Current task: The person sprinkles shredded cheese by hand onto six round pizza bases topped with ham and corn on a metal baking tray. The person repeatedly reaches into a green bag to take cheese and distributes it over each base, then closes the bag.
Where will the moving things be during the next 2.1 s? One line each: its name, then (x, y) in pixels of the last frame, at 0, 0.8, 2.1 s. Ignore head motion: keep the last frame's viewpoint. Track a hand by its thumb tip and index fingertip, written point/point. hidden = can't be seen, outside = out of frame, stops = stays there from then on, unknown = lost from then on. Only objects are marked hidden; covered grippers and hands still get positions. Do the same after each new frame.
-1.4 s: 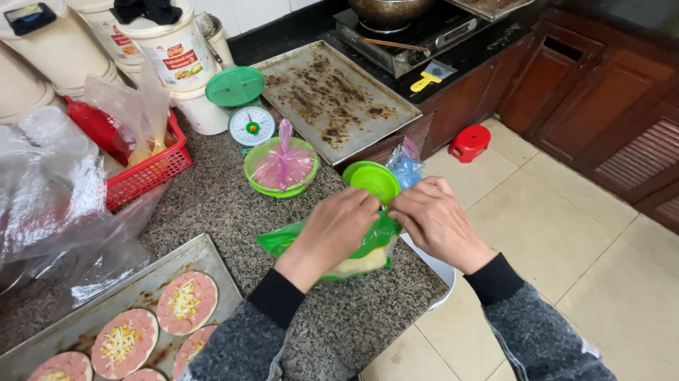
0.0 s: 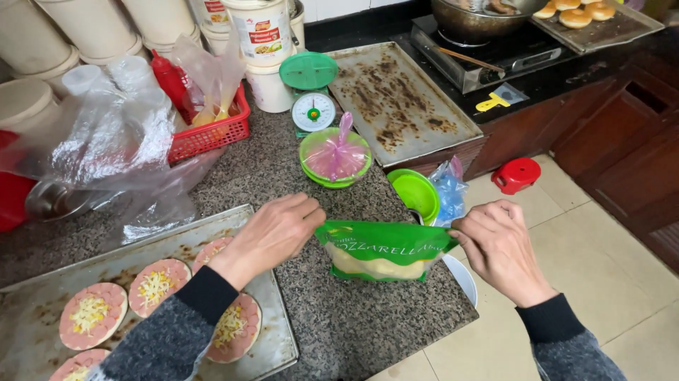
green bag of shredded mozzarella: (383, 252) (268, 290) outside
left hand: (319, 222)/(315, 226) (227, 277)/(233, 281) outside
right hand: (453, 228)/(454, 232) (420, 188)/(421, 174) (244, 368)/(238, 359)

